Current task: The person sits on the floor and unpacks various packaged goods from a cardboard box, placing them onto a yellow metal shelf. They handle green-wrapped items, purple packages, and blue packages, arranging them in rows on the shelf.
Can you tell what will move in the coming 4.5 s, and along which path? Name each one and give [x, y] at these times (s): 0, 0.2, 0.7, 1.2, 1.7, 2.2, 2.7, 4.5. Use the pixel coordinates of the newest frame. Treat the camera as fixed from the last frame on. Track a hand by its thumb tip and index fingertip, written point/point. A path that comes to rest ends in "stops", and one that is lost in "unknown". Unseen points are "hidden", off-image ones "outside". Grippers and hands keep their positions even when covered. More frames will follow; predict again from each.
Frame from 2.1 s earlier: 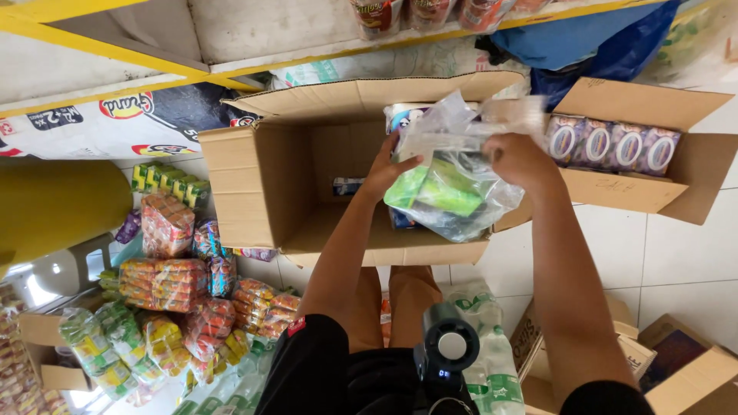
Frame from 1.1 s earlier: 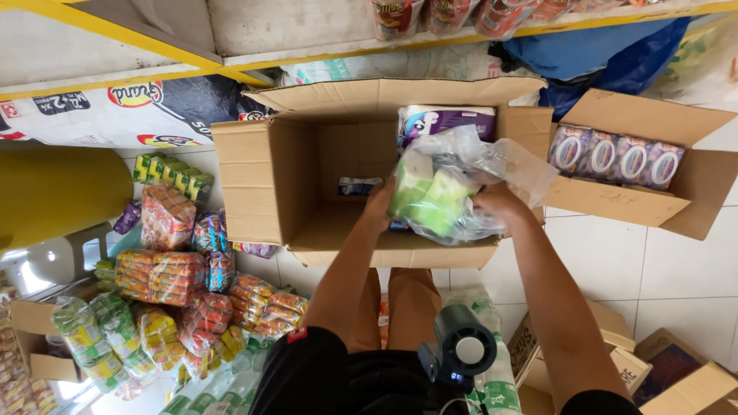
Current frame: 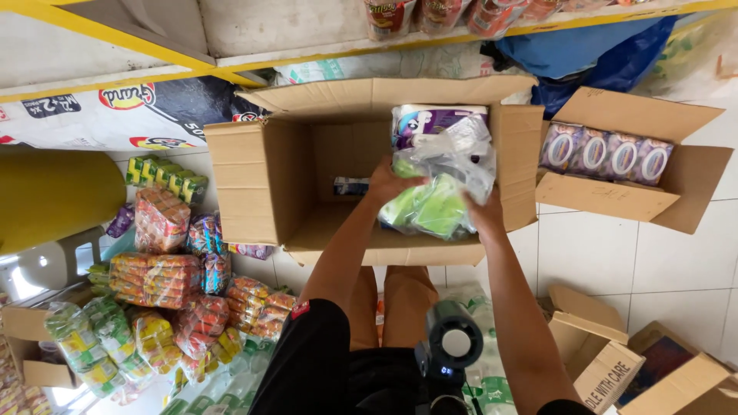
green tissue packs in clear plastic bag: [438, 194] [438, 192] [442, 194] [438, 197] [436, 202] [421, 187] [394, 197] outside
left hand: [426, 181]/[398, 161] [422, 169]/[373, 140] [435, 183]/[416, 144] [446, 174]/[441, 162] [451, 184]/[429, 120] [435, 170]/[422, 154] [365, 168]/[322, 120] unknown
right hand: [463, 190]/[476, 177] [459, 188]/[465, 179] [471, 183]/[482, 171] [473, 171]/[475, 140] [441, 158]/[454, 142] [435, 201]/[439, 133] [424, 162]/[421, 157] unknown

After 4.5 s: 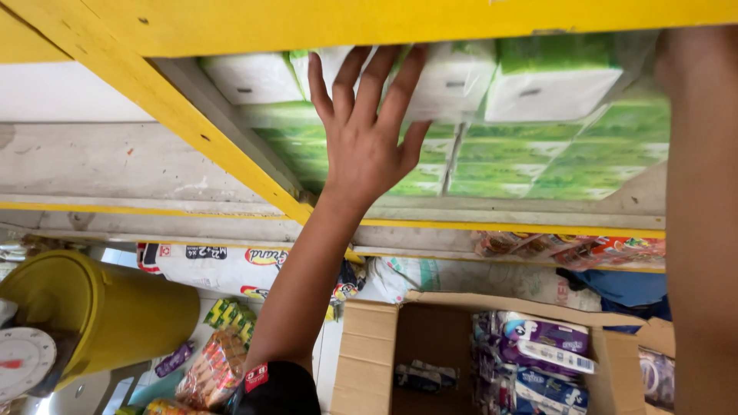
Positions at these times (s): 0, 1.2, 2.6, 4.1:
green tissue packs in clear plastic bag: [427, 83] [404, 86] hidden hidden
purple Sisters pad pack: [544, 342] [544, 342] [513, 350] [516, 336]
left hand: [424, 114]/[415, 51] [458, 180]/[429, 124] [488, 381]/[462, 372] [520, 364]/[504, 348]
right hand: [657, 17]/outside [533, 146]/[651, 70] [540, 387]/[550, 362] [549, 368]/[549, 341]

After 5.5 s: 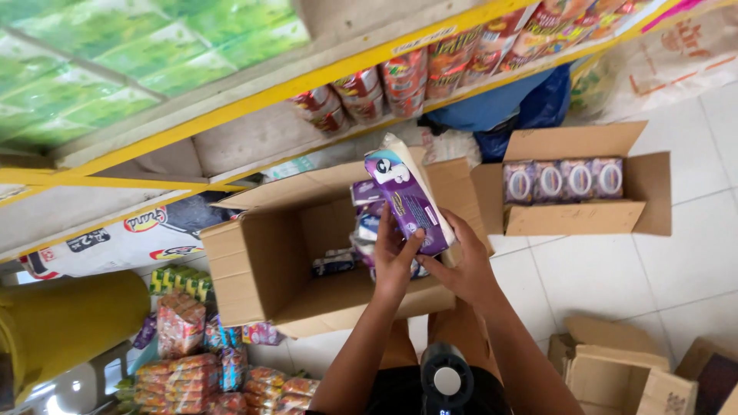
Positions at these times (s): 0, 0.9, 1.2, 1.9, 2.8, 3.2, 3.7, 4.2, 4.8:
purple Sisters pad pack: [408, 198] [619, 21] outside outside outside outside outside stops
purple Sisters pad pack: [370, 191] [370, 191] [370, 191] [370, 191] [370, 191] [370, 191] [370, 191] [370, 191] [351, 178]
left hand: [421, 233]/[389, 200] [615, 111]/[583, 45] [629, 81]/[606, 14] outside outside outside outside [359, 193]/[358, 188] [367, 204]/[364, 201]
right hand: [420, 256]/[440, 209] [605, 108]/[644, 61] [609, 87]/[689, 31] outside outside outside [631, 5]/outside [441, 165]/[443, 142] [376, 190]/[370, 174]

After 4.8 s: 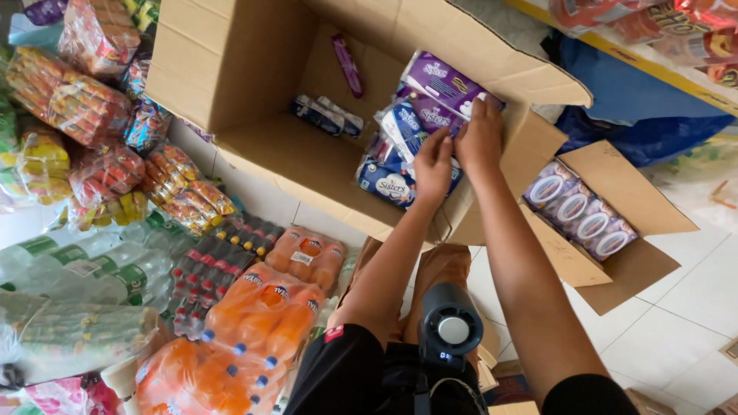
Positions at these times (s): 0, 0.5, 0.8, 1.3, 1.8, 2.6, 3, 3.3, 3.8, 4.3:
purple Sisters pad pack: [450, 84] [449, 87] [442, 96] [491, 136] outside outside outside outside outside outside
left hand: [445, 138]/[444, 128] [446, 124]/[438, 113] [445, 126]/[439, 115] [484, 174]/[470, 137] outside outside outside outside unknown
right hand: [466, 124]/[477, 98] [461, 122]/[487, 99] [459, 126]/[479, 109] [492, 226]/[547, 156] outside outside outside outside outside outside

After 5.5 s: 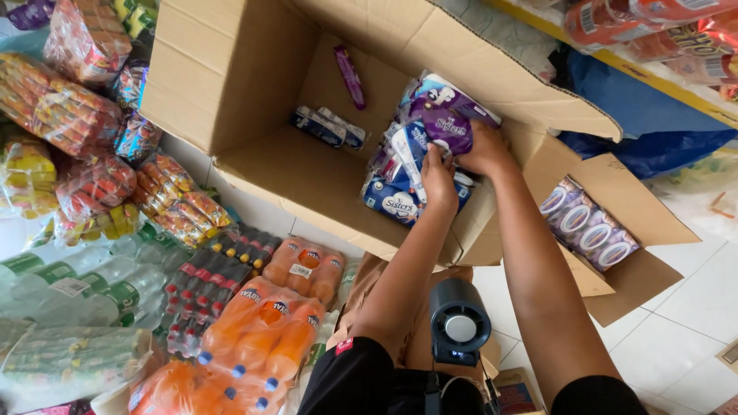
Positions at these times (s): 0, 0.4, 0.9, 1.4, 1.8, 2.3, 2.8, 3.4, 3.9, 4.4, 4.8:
purple Sisters pad pack: [447, 129] [438, 127] [485, 166] outside outside hidden hidden hidden hidden hidden hidden
left hand: [431, 146]/[437, 143] [435, 153]/[430, 144] [486, 204]/[450, 165] [732, 282]/[714, 204] outside outside outside unknown
right hand: [455, 153]/[468, 126] [454, 157]/[471, 132] [500, 242]/[529, 182] outside outside outside outside outside outside [596, 240]/[632, 217] [456, 152]/[474, 131]

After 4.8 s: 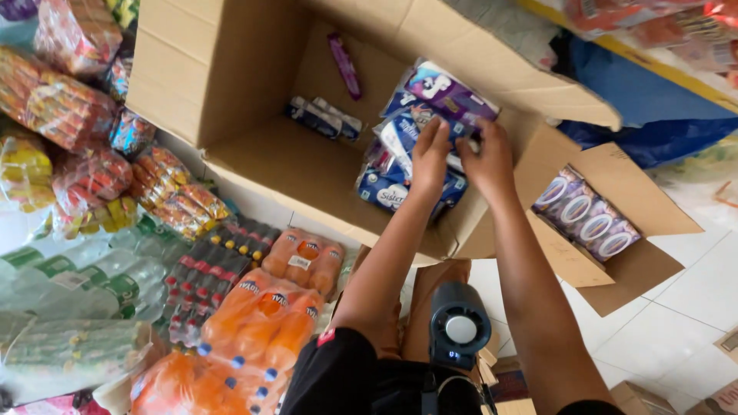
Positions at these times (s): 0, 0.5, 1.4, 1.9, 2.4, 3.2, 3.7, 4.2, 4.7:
blue Sisters pad pack: [423, 120] [434, 103] [428, 98] [431, 88] [427, 108] outside hidden hidden hidden
left hand: [445, 125]/[442, 117] [421, 86]/[393, 69] [395, 104]/[391, 102] [408, 111]/[389, 106] [442, 153]/[407, 113] [735, 110]/outside outside outside [603, 4]/outside
right hand: [459, 140]/[477, 119] [450, 125]/[459, 107] [451, 108]/[457, 97] [451, 115]/[454, 101] [449, 143]/[457, 117] outside outside outside outside

